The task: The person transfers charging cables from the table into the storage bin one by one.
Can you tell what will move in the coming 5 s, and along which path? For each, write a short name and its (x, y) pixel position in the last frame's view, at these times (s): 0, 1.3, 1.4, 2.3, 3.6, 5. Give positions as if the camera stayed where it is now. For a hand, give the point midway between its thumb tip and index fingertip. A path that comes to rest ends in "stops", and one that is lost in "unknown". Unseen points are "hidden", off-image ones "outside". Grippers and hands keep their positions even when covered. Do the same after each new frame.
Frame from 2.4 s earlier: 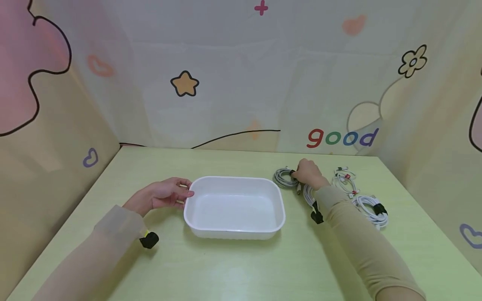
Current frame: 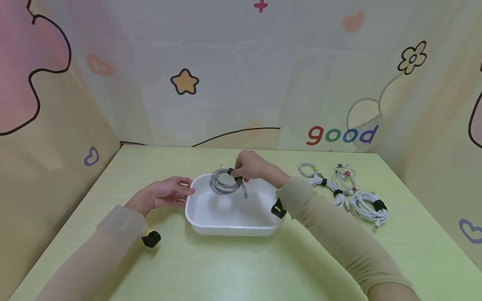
gray coiled cable: (226, 181) (213, 210) stops
small white cable with yellow tie: (308, 170) (308, 170) (308, 170) (306, 171) (301, 168) (259, 174)
right hand: (237, 175) (283, 156) (295, 156) (315, 170) (305, 162) (267, 169)

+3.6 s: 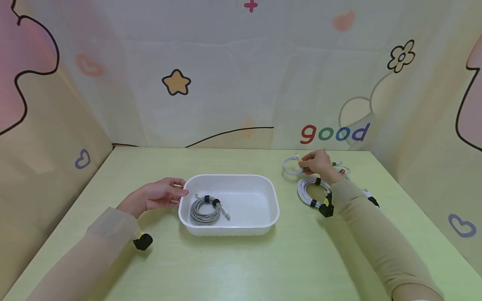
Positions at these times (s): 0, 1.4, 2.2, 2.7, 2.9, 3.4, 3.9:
small white cable with yellow tie: (294, 166) (252, 174) (236, 185) (234, 201) stops
right hand: (298, 161) (260, 168) (244, 177) (264, 165) (293, 163) (321, 178) (316, 176)

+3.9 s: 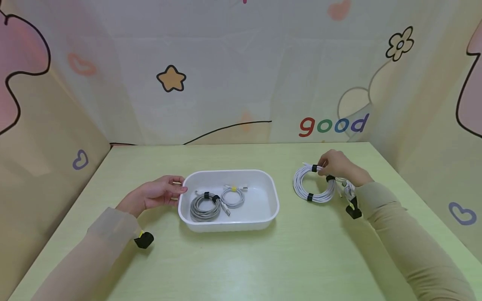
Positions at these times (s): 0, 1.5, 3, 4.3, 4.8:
large white cable coil with three black straps: (314, 183) (291, 172) (244, 199) (242, 205) (242, 205)
right hand: (315, 170) (295, 160) (250, 181) (322, 153) unknown

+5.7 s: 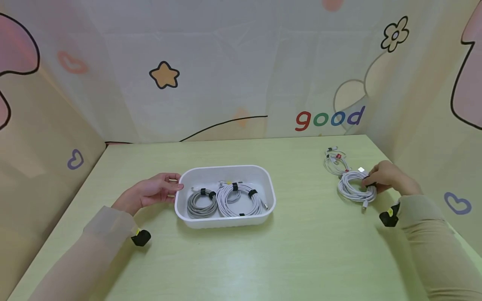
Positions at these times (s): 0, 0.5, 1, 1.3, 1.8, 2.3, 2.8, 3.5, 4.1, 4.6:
thick white cable coil with one wide black strap: (356, 186) (354, 186) (346, 182) (339, 179) (329, 175) (317, 171) (305, 168) (284, 166) (263, 171) (250, 180)
right hand: (358, 182) (355, 180) (347, 175) (340, 173) (330, 170) (320, 165) (308, 162) (287, 159) (267, 163) (254, 169)

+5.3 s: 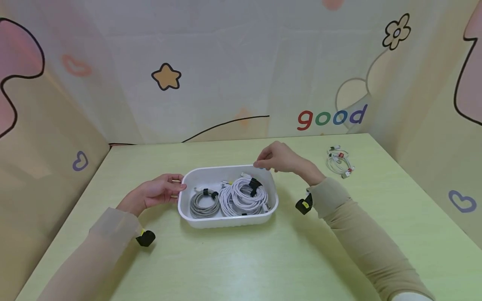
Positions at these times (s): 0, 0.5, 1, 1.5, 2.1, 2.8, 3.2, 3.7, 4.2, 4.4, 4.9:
thin white cable with red ties: (339, 163) (339, 163) (339, 163) (337, 164) (334, 163) (323, 156) (310, 154) (290, 154) (277, 155) (271, 156) (252, 158)
right hand: (259, 165) (326, 150) (345, 168) (346, 168) (340, 161) (328, 156) (316, 154) (299, 152) (286, 153) (281, 154) (262, 155)

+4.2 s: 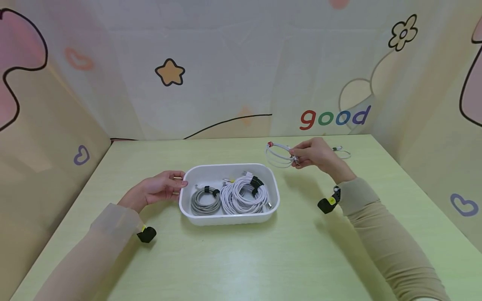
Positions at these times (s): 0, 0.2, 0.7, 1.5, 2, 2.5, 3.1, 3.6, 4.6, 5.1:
thin white cable with red ties: (280, 155) (274, 156) (254, 157) (225, 168) (211, 178) (204, 201) stops
short white cable with black ties: (341, 153) (341, 153) (341, 153) (341, 153) (341, 153) (341, 153) (341, 153) (340, 154) (344, 163) (334, 162)
right hand: (289, 153) (284, 153) (265, 154) (238, 163) (226, 171) (263, 148) (341, 150) (341, 156) (345, 159) (338, 156)

